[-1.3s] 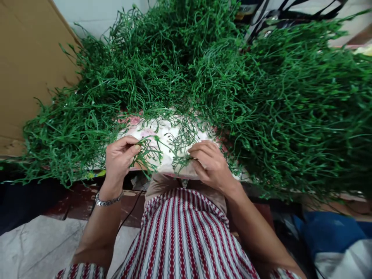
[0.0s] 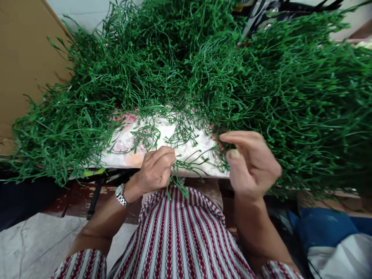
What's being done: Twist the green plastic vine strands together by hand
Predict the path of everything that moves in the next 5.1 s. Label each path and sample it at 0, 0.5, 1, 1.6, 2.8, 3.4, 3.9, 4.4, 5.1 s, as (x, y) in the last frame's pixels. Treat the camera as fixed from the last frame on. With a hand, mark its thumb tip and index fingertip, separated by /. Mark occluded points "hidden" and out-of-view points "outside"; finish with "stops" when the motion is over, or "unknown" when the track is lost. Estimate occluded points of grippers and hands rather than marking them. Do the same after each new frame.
green plastic vine sprig: (181, 172) (184, 176) (183, 176) (180, 191) (181, 173) (180, 178) (170, 178) (188, 173) (177, 183)
left hand: (168, 161)/(177, 163) (179, 167)/(183, 168) (180, 167)/(180, 173) (165, 193)/(161, 204) (177, 168)/(181, 170) (178, 174)/(172, 183) (176, 169)/(171, 176) (187, 163)/(193, 165) (169, 153)/(168, 159)
right hand: (231, 151)/(224, 142) (191, 166)/(187, 166) (185, 170)/(183, 167) (191, 202)/(200, 206) (179, 172)/(177, 170) (186, 176)/(185, 180) (188, 180)/(190, 189) (186, 173)/(189, 169) (186, 185)/(185, 188)

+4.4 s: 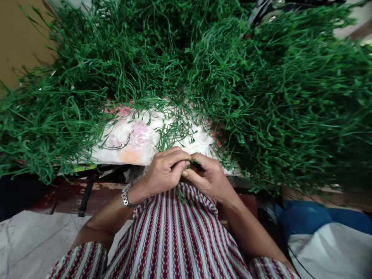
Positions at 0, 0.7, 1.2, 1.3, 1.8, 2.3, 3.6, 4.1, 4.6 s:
green plastic vine sprig: (186, 170) (175, 181) (184, 170) (188, 171) (207, 168) (200, 160) (184, 161) (180, 184) (174, 204)
left hand: (185, 160)/(191, 163) (168, 150)/(166, 156) (186, 150)/(184, 154) (193, 150)/(191, 154) (206, 152)/(210, 148) (194, 157)/(196, 162) (173, 161)/(176, 165) (161, 178)/(165, 187) (146, 191)/(145, 204)
right hand: (183, 171)/(187, 166) (185, 184)/(182, 186) (247, 149)/(245, 149) (243, 156)/(238, 154) (205, 166)/(203, 165) (198, 166)/(198, 162) (182, 164)/(183, 167) (183, 179)/(184, 182) (187, 199)/(194, 210)

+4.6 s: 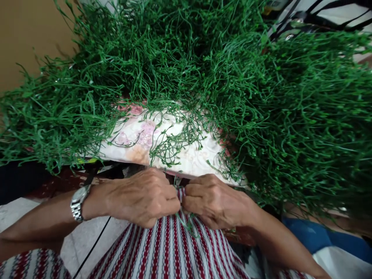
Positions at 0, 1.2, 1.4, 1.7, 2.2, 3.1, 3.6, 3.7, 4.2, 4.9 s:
green plastic vine sprig: (184, 212) (175, 161) (176, 162) (174, 162) (175, 166) (175, 164) (175, 169) (175, 170) (174, 180) hidden
left hand: (156, 195)/(153, 208) (170, 152)/(167, 160) (171, 153)/(167, 159) (173, 157)/(166, 160) (165, 165)/(168, 170) (171, 157)/(168, 164) (175, 156)/(179, 162) (176, 156)/(177, 159) (171, 165)/(167, 172) (175, 182)/(178, 190)
right hand: (197, 209)/(203, 221) (169, 162)/(172, 167) (172, 161)/(174, 166) (171, 164)/(173, 164) (180, 168)/(177, 175) (174, 159)/(176, 164) (170, 171)/(172, 172) (171, 170)/(176, 173) (174, 182)/(174, 186) unknown

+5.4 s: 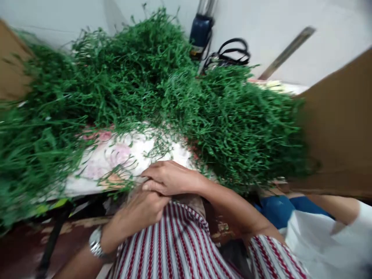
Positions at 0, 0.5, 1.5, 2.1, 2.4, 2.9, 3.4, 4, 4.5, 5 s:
green plastic vine sprig: (119, 180) (113, 192) (130, 149) (127, 162) (122, 166) (136, 168) (138, 165) (152, 157) (142, 170) (151, 179)
left hand: (157, 198)/(165, 201) (163, 207)/(164, 208) (94, 189)/(104, 178) (117, 159)/(117, 158) (112, 156)/(112, 155) (136, 167)/(139, 162) (119, 164)/(126, 152) (56, 180)/(67, 167) (110, 170)/(116, 167) (142, 175)/(150, 170)
right hand: (146, 182)/(146, 180) (123, 187)/(125, 179) (146, 138)/(138, 138) (142, 158)/(137, 142) (143, 168)/(135, 158) (143, 165)/(139, 160) (157, 158)/(152, 159) (171, 146)/(169, 144) (164, 156)/(162, 156) (156, 157)/(155, 158)

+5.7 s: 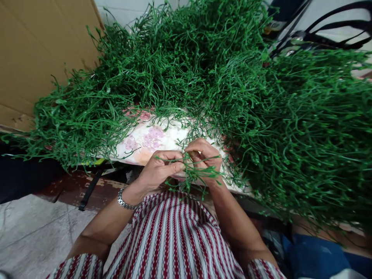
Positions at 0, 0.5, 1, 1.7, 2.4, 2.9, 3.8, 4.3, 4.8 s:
green plastic vine sprig: (191, 170) (184, 172) (182, 176) (183, 180) (180, 184) (177, 184) (177, 176) (176, 177) (171, 183)
left hand: (187, 166)/(184, 170) (180, 166)/(185, 170) (182, 169)/(182, 176) (181, 169)/(182, 174) (170, 178)/(170, 188) (174, 168)/(177, 170) (173, 173)/(173, 180) stops
right hand: (189, 151)/(184, 153) (187, 165)/(186, 158) (194, 167)/(187, 168) (185, 178)/(180, 159) (186, 178)/(183, 181) (187, 167)/(182, 165) (174, 178)/(175, 174) stops

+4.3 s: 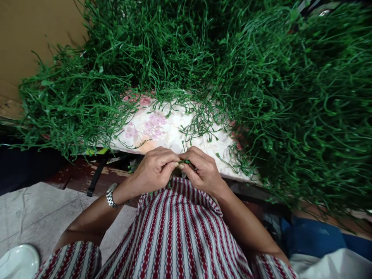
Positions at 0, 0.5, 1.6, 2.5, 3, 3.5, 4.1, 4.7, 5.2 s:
green plastic vine sprig: (181, 165) (175, 171) (150, 169) (178, 174) (120, 179) (121, 156) (170, 167) (189, 169) (196, 162)
left hand: (177, 162)/(178, 167) (177, 161)/(176, 167) (167, 148)/(161, 154) (183, 153)/(178, 157) (125, 147)/(126, 153) (131, 129)/(132, 132) (181, 138)/(178, 143) (175, 155)/(181, 153) (186, 149)/(186, 153)
right hand: (180, 165)/(178, 162) (178, 167)/(177, 162) (207, 164)/(206, 166) (177, 166)/(181, 170) (217, 148)/(212, 148) (186, 131)/(189, 137) (185, 152)/(181, 152) (185, 160)/(182, 161) (193, 149)/(194, 156)

